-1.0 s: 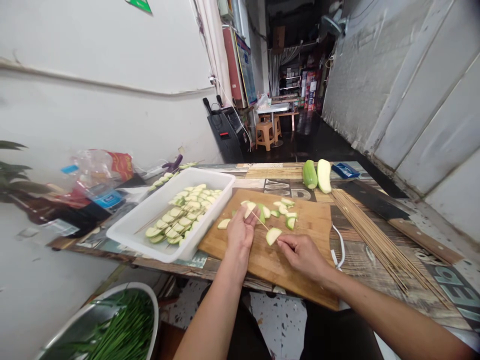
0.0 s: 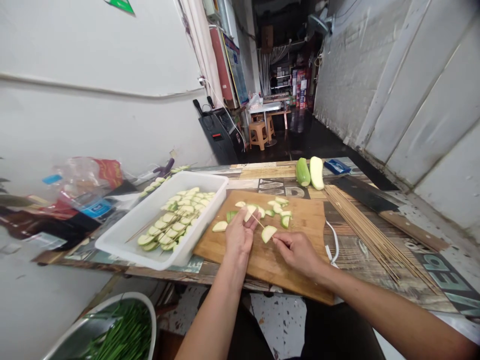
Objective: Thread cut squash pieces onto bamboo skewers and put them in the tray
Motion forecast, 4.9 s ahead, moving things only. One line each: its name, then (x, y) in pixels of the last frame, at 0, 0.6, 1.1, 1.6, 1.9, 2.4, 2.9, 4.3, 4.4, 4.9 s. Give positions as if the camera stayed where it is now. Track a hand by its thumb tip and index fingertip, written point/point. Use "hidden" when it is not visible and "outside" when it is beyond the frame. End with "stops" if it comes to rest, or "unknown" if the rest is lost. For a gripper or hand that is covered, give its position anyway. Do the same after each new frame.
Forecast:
bamboo skewer with squash: (265, 229) (270, 223) (298, 206) (308, 200) (309, 202) (304, 204) (286, 211) (269, 231) stops
half-moon squash slice: (250, 211) (266, 217) (293, 194) (304, 189) (306, 190) (299, 192) (280, 201) (261, 224) stops
half-moon squash slice: hidden hidden hidden hidden hidden (272, 202) (261, 193) (238, 201) (239, 201) (243, 202)
left hand: (247, 208)/(247, 209) (264, 211)/(266, 211) (251, 201)/(251, 192) (271, 208)/(271, 196) (271, 208)/(276, 205) (271, 208)/(277, 201) (259, 192)/(259, 190) (236, 199)/(236, 201) (236, 199)/(236, 202) (241, 199)/(240, 204)
right hand: (276, 239)/(284, 252) (280, 234)/(279, 246) (300, 211)/(294, 221) (308, 204)/(300, 205) (308, 203)/(301, 205) (303, 206)/(303, 219) (291, 219)/(284, 224) (279, 237)/(280, 248) (279, 237)/(281, 248) (280, 237)/(285, 248)

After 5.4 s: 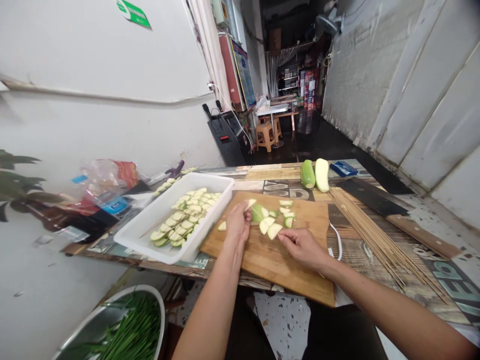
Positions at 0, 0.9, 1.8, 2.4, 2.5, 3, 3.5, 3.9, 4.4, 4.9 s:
bamboo skewer with squash: (274, 230) (276, 225) (315, 195) (315, 195) (315, 195) (309, 198) (276, 228) (274, 231) stops
half-moon squash slice: (266, 224) (269, 218) (311, 185) (311, 185) (311, 185) (305, 188) (268, 220) (266, 225) stops
half-moon squash slice: (251, 203) (262, 205) (309, 177) (310, 177) (309, 178) (302, 181) (262, 214) (260, 218) stops
half-moon squash slice: hidden hidden hidden (289, 203) (290, 203) (280, 189) (241, 201) stops
left hand: (250, 201)/(247, 205) (263, 202)/(260, 208) (291, 207)/(292, 206) (288, 202)/(286, 200) (293, 208)/(291, 205) (278, 187)/(280, 190) (246, 201)/(246, 196) (241, 200)/(241, 200) stops
right hand: (282, 237)/(289, 247) (283, 233)/(279, 241) (318, 201)/(309, 201) (317, 202)/(308, 201) (317, 201)/(308, 201) (311, 205)/(302, 206) (285, 235)/(286, 248) (284, 239)/(283, 250) stops

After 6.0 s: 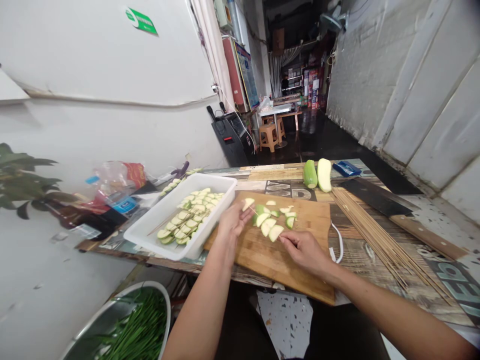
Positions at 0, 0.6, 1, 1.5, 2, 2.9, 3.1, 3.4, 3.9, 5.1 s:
bamboo skewer with squash: (275, 233) (276, 232) (276, 233) (276, 230) (277, 229) (302, 201) (308, 200) (309, 201) (309, 200) (277, 226)
half-moon squash slice: (268, 226) (269, 225) (269, 225) (270, 223) (270, 221) (298, 192) (303, 191) (305, 191) (307, 190) (269, 220)
half-moon squash slice: (262, 219) (264, 218) (264, 217) (265, 216) (266, 214) (295, 184) (300, 183) (302, 184) (305, 183) (262, 212)
half-moon squash slice: (247, 203) (253, 205) (255, 205) (259, 207) (262, 207) (292, 176) (298, 176) (301, 177) (303, 176) (257, 205)
small squash slice: hidden hidden hidden hidden hidden hidden hidden hidden (274, 210) (245, 195)
left hand: (245, 202)/(244, 201) (250, 203)/(251, 202) (252, 203)/(254, 202) (256, 206)/(257, 205) (259, 206)/(260, 207) (226, 228)/(229, 219) (226, 224)/(229, 214) (264, 215)/(267, 204) (280, 210)/(278, 215) (244, 198)/(242, 197)
right hand: (283, 239)/(288, 252) (283, 239)/(289, 251) (283, 239)/(289, 251) (283, 237)/(289, 251) (284, 235)/(282, 246) (302, 211)/(298, 212) (308, 205)/(303, 207) (308, 206)/(303, 208) (311, 206)/(304, 208) (284, 234)/(279, 238)

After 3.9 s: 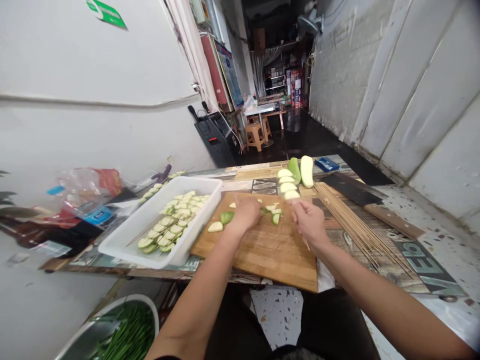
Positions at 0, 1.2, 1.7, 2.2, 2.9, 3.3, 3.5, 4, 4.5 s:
bamboo skewer with squash: (292, 196) (263, 224) stops
half-moon squash slice: (289, 187) (255, 218) stops
half-moon squash slice: (287, 180) (248, 211) stops
half-moon squash slice: (285, 173) (242, 205) stops
small squash slice: (260, 208) (230, 196) (230, 197) (231, 197) (231, 196) (233, 196) stops
left hand: (266, 207)/(264, 213) (229, 198)/(227, 198) (229, 199)/(229, 196) (230, 199)/(230, 197) (231, 197)/(229, 196) stops
right hand: (293, 201)/(287, 204) (270, 231)/(265, 235) (269, 231)/(266, 238) stops

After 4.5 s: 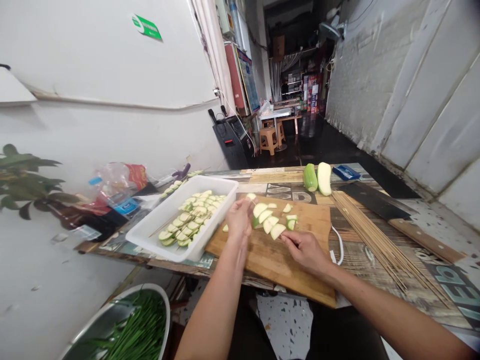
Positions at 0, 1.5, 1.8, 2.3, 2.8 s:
left hand: (250, 199)/(247, 200) (252, 201)/(254, 202) (252, 200)/(253, 202) (256, 200)/(257, 203) (242, 215)/(242, 210)

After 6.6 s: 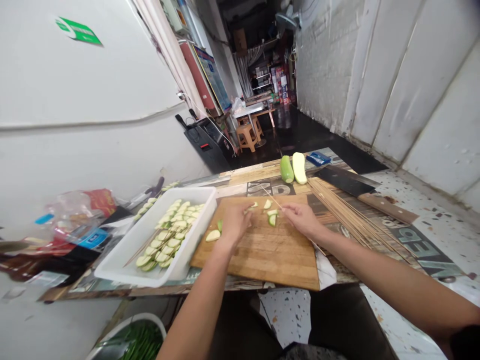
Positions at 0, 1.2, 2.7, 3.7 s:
bare bamboo skewer: (289, 215) (270, 227) stops
small squash slice: (253, 207) (242, 205) (245, 204) (251, 205)
left hand: (253, 211)/(255, 206) (238, 206)/(237, 205) (242, 204)/(242, 205) (249, 203)/(250, 206)
right hand: (281, 209)/(277, 210) (275, 230)/(266, 227) (275, 230)/(267, 229) (275, 231)/(266, 234)

